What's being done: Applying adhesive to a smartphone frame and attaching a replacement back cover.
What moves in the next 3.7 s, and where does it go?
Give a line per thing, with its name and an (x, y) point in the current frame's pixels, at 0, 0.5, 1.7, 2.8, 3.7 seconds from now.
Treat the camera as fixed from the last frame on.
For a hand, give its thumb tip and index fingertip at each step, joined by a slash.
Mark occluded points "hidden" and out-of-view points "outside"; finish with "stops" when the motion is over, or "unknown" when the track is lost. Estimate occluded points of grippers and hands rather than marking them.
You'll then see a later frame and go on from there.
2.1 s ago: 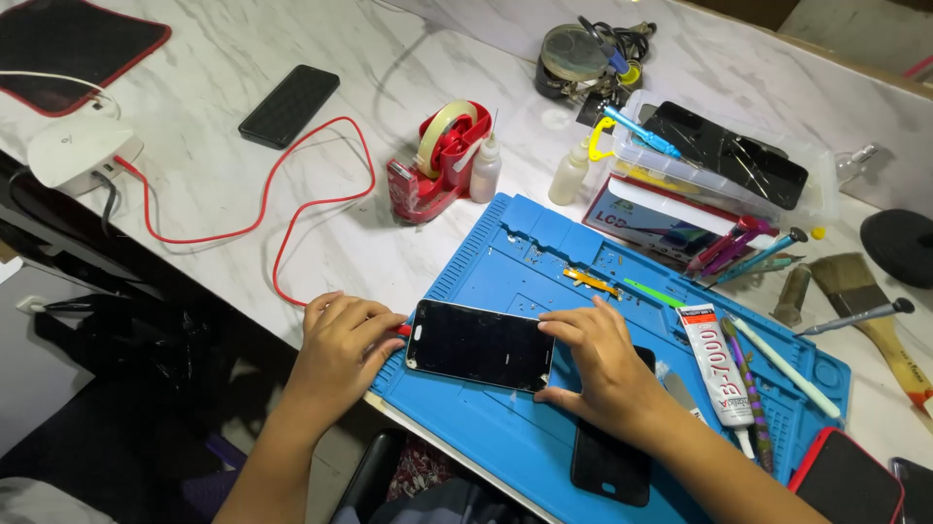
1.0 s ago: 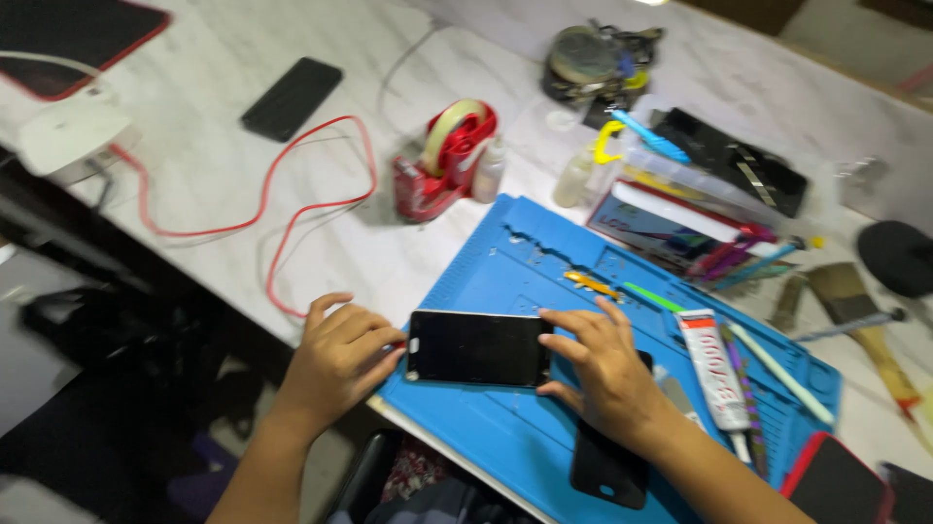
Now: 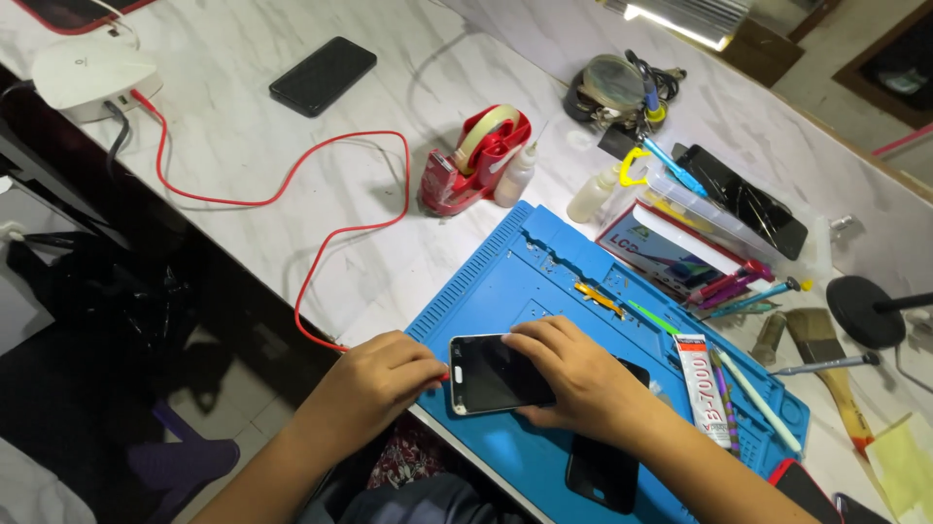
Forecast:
Samsung smartphone with chipped screen: (513, 373) (530, 378) (530, 415) (555, 385) (507, 316)
red charging cable: (407, 167) (373, 187) (386, 190) (422, 184) (417, 160)
left hand: (438, 372)/(439, 373) (438, 392)/(431, 412) (476, 426)/(463, 439) (478, 381)/(473, 397) (417, 332)/(419, 304)
right hand: (517, 411)/(507, 339) (528, 412)/(534, 328) (513, 433)/(524, 354) (543, 409)/(561, 338) (509, 361)/(520, 272)

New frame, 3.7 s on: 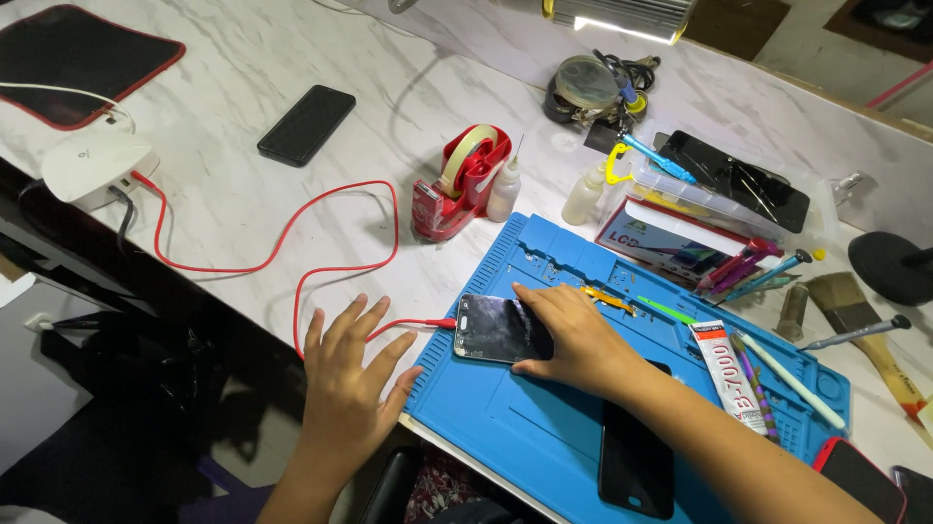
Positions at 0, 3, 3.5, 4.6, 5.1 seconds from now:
black screen assembly with home button cutout: (637, 444) (637, 444) (637, 444) (637, 411) (668, 424)
left hand: (417, 364)/(413, 337) (527, 374)/(535, 364) (607, 408)/(608, 396) (623, 488)/(601, 442) (619, 407)/(653, 400)

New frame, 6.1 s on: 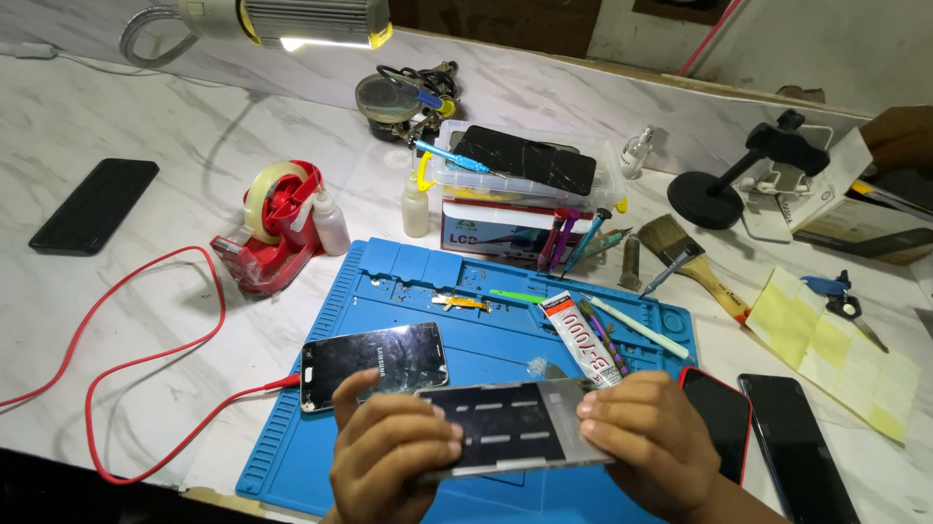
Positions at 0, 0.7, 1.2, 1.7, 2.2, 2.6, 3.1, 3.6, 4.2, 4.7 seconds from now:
black screen assembly with home button cutout: (507, 426) (545, 442) (540, 455) (506, 445) (508, 431) (518, 424) (527, 419) (533, 422) (542, 398) (544, 393)
left hand: (446, 455)/(453, 460) (512, 465)/(495, 457) (492, 475)/(490, 422) (496, 484)/(487, 470) (474, 479)/(490, 485) (485, 504)/(497, 494) (494, 493)/(501, 509) (480, 506)/(496, 517) (507, 488)/(507, 496) (513, 481)/(490, 497)
right hand: (584, 439)/(584, 428) (549, 449)/(558, 446) (563, 466)/(564, 451) (544, 481)/(535, 459) (542, 499)/(533, 470) (542, 478)/(551, 466) (543, 491)/(553, 476) (545, 507)/(547, 505) (559, 475)/(561, 476) (559, 474)/(557, 483)

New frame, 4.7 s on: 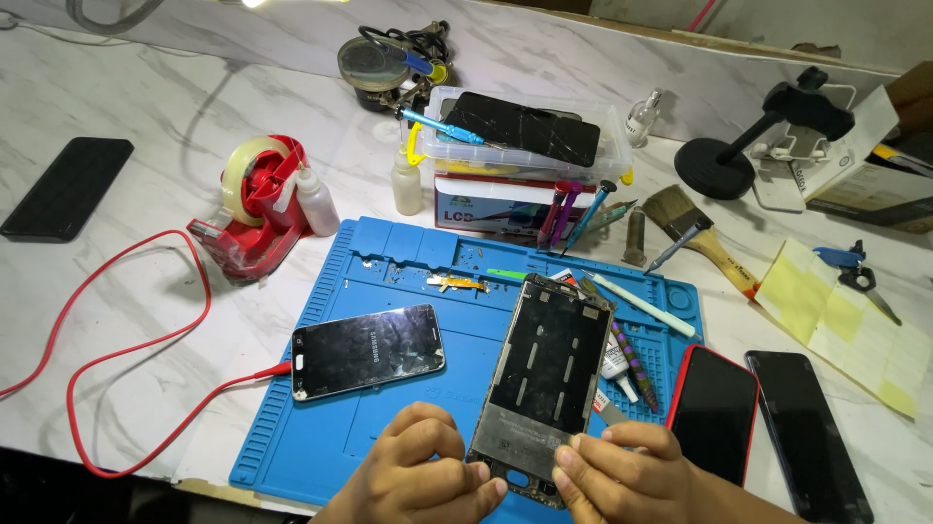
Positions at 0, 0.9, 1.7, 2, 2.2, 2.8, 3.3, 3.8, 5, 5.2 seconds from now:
black screen assembly with home button cutout: (544, 383) (627, 317) (549, 120) (569, 92) (594, 71) (612, 126) (572, 107) (549, 98) (518, 110) (514, 128)
white backlight panel with gray back: hidden hidden hidden hidden (519, 122) (540, 192) (461, 390) (459, 389) (497, 430) (489, 454)
reflective notched film sheet: hidden hidden hidden hidden hidden (483, 118) (483, 118) (483, 118) (500, 368) (506, 389)
left hand: (511, 477)/(487, 494) (435, 448)/(434, 427) (463, 404)/(465, 386) (469, 401)/(470, 388) (472, 403)/(472, 391) (451, 398)/(402, 318) (419, 398)/(422, 392) (418, 397)/(421, 385) (427, 394)/(436, 358) (442, 411)/(461, 372)
right hand: (559, 465)/(558, 476) (651, 328)/(649, 299) (552, 180)/(552, 112) (566, 158)/(562, 93) (584, 127)/(578, 87) (640, 192)/(576, 176) (551, 167)/(550, 107) (535, 158)/(543, 99) (500, 169)/(511, 82) (506, 179)/(509, 89)

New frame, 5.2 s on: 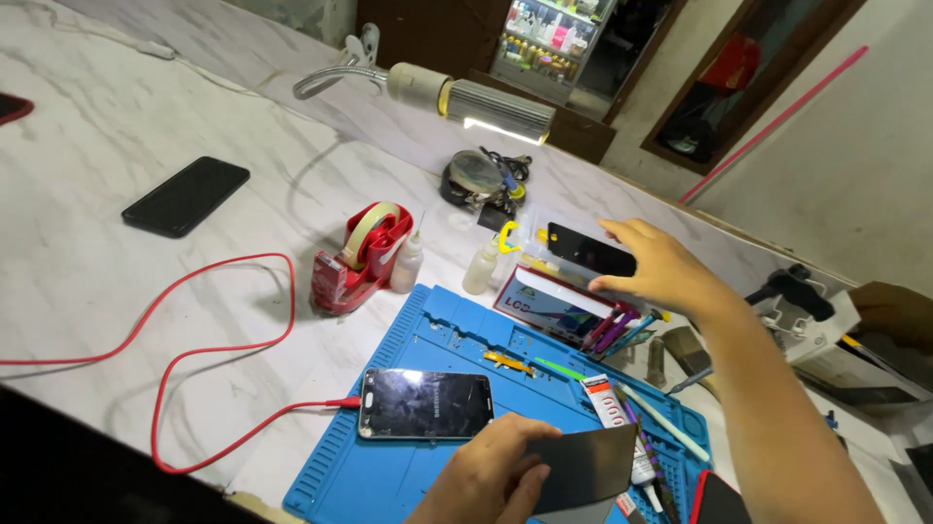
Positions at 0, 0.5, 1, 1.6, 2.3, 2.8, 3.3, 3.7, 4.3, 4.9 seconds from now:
white backlight panel with gray back: (576, 514) (573, 517) (570, 519) (586, 497) outside outside outside (578, 523) outside outside
reflective notched film sheet: (569, 466) (599, 516) (580, 497) (611, 466) (569, 498) (570, 502) (562, 517) (587, 465) (556, 467) (556, 467)
B-7000 glue tube: (612, 415) (612, 415) (612, 415) (612, 415) (612, 415) (612, 415) (612, 415) (612, 415) (612, 421) (714, 452)
left hand: (539, 465)/(558, 434) (571, 507)/(589, 473) outside/(556, 415) outside/(552, 412) outside/(556, 416) outside/(558, 413) outside/(553, 447) outside/(543, 419) outside/(540, 494) outside/(548, 495)
right hand: (590, 289)/(599, 224) outside/(611, 463) (616, 500)/(607, 465) (646, 503)/(651, 483) outside/(581, 498) outside/(589, 498) outside (638, 470)/(629, 448) (616, 465)/(638, 432) (671, 472)/(672, 446)

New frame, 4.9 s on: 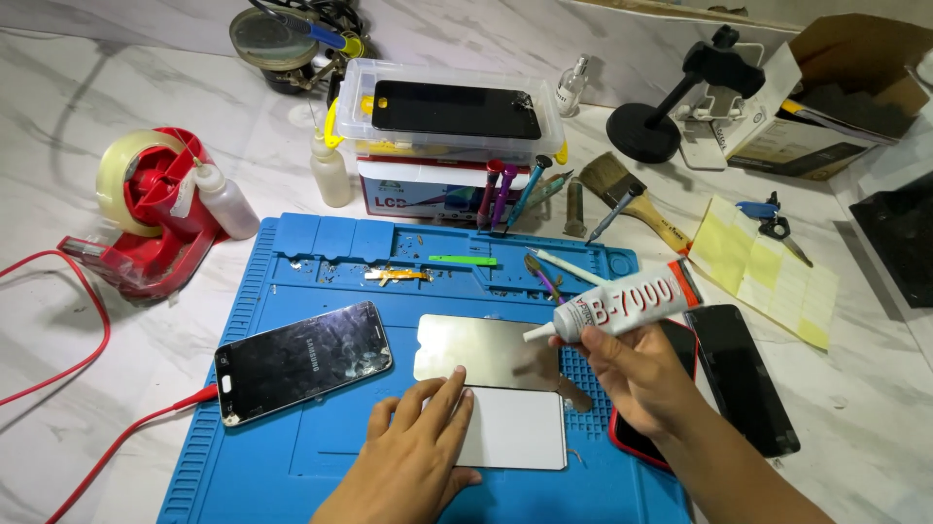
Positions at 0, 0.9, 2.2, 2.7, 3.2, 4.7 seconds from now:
white backlight panel with gray back: (503, 429) (479, 423) stops
B-7000 glue tube: (627, 303) (587, 475) (610, 343) (631, 334) (629, 408) (627, 405)
left hand: (478, 482)/(469, 397) (492, 465)/(456, 468) (476, 508)/(459, 497) (470, 496)/(451, 486) stops
right hand: (584, 339)/(585, 308) (559, 480)/(558, 476) (566, 376)/(571, 372) (587, 359)/(586, 358) (576, 433)/(578, 429) (571, 427)/(574, 424)

